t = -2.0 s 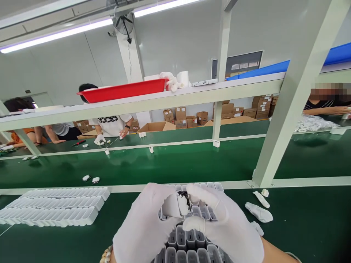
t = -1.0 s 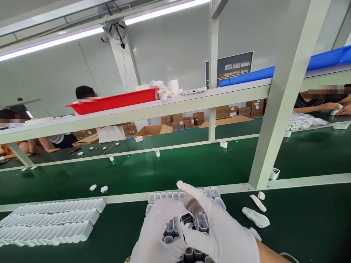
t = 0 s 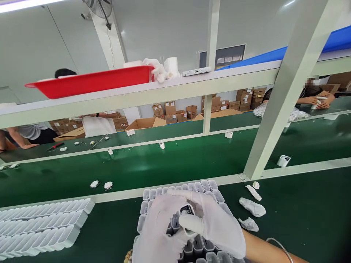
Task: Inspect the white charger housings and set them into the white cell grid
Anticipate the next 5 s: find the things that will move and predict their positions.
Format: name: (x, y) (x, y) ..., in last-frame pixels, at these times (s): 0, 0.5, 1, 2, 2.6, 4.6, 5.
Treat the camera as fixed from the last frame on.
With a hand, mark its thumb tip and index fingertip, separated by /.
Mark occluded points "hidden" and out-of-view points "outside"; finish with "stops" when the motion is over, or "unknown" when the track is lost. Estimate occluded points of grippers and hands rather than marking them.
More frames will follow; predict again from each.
white charger housing: (186, 219) (192, 191) (196, 181) (202, 166) stops
white charger housing: hidden hidden (125, 216) (32, 219) (146, 202) (183, 166) (188, 166)
charger circuit module: (108, 186) (108, 186) (108, 186) hidden (161, 199) hidden hidden
left hand: (180, 226)/(181, 202) (166, 203)/(169, 184) (151, 199)/(145, 207) (125, 201)/(134, 192) (147, 213)/(166, 191) (123, 232)/(133, 206) (142, 208)/(144, 186)

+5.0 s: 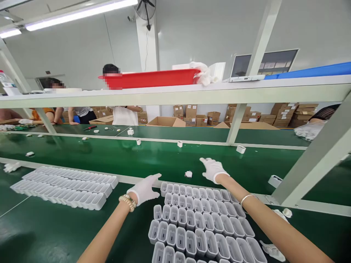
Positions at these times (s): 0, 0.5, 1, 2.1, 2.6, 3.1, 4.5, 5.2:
white charger housing: (245, 171) (329, 177) stops
white charger housing: (164, 188) (159, 176) (179, 192) (180, 199) (179, 199) (189, 210) (190, 197) (195, 193)
charger circuit module: (189, 174) (191, 172) (194, 188) (195, 195) (194, 197) (206, 202) (201, 188) hidden
left hand: (155, 198)/(160, 179) (159, 184)/(161, 179) (170, 199)/(182, 185) (175, 204)/(184, 208) (168, 205)/(183, 205) (192, 221)/(196, 201) (191, 203)/(189, 190) (194, 206)/(182, 173)
right hand: (197, 170)/(198, 165) (188, 165)/(189, 165) (194, 207)/(193, 187) (195, 212)/(189, 195) (193, 217)/(184, 202) (194, 226)/(182, 181) (197, 209)/(189, 197) (196, 194)/(200, 179)

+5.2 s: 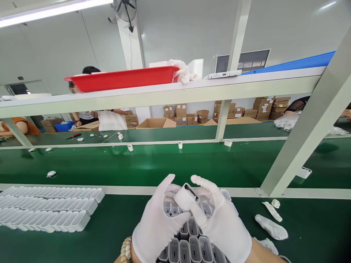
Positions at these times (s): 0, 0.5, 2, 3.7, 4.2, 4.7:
white charger housing: (185, 198) (212, 170) (240, 176) stops
white cloth wad: (271, 227) (271, 227) (271, 227) (261, 218) (260, 208) (251, 203)
left hand: (185, 213)/(172, 177) (157, 186)/(156, 176) (149, 192)/(147, 187) (152, 192)/(151, 187) (153, 194)/(153, 189) (153, 194)/(153, 188)
right hand: (187, 199)/(191, 181) (209, 169)/(210, 165) (267, 236)/(282, 245) (262, 220)/(281, 245) (258, 222)/(253, 213) (258, 218)/(249, 215)

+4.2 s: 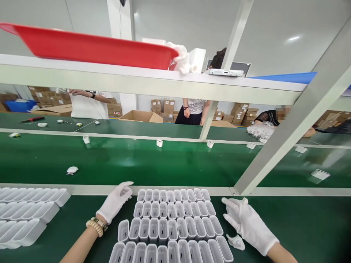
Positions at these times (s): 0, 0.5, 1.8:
white charger housing: (116, 253) (116, 253) (139, 212)
white cloth wad: (233, 204) (224, 199) hidden
left hand: (132, 191)/(133, 185) (132, 191)/(133, 185) (137, 225)/(142, 213)
right hand: (227, 214)/(223, 206) (226, 210)/(219, 208) (195, 166)/(193, 161)

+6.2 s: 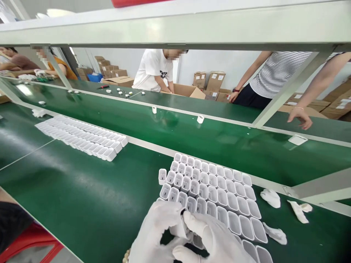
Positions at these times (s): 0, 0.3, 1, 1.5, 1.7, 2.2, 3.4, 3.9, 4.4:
white charger housing: (181, 225) hidden (239, 149) outside stops
small crumpled white cloth: (275, 234) (275, 234) (275, 234) (275, 234) (275, 234) (270, 231) (267, 226) (267, 223) (270, 221)
left hand: (180, 244)/(184, 224) (171, 223)/(177, 199) (168, 156)/(167, 157) (167, 156)/(165, 156) (165, 156)/(164, 156) stops

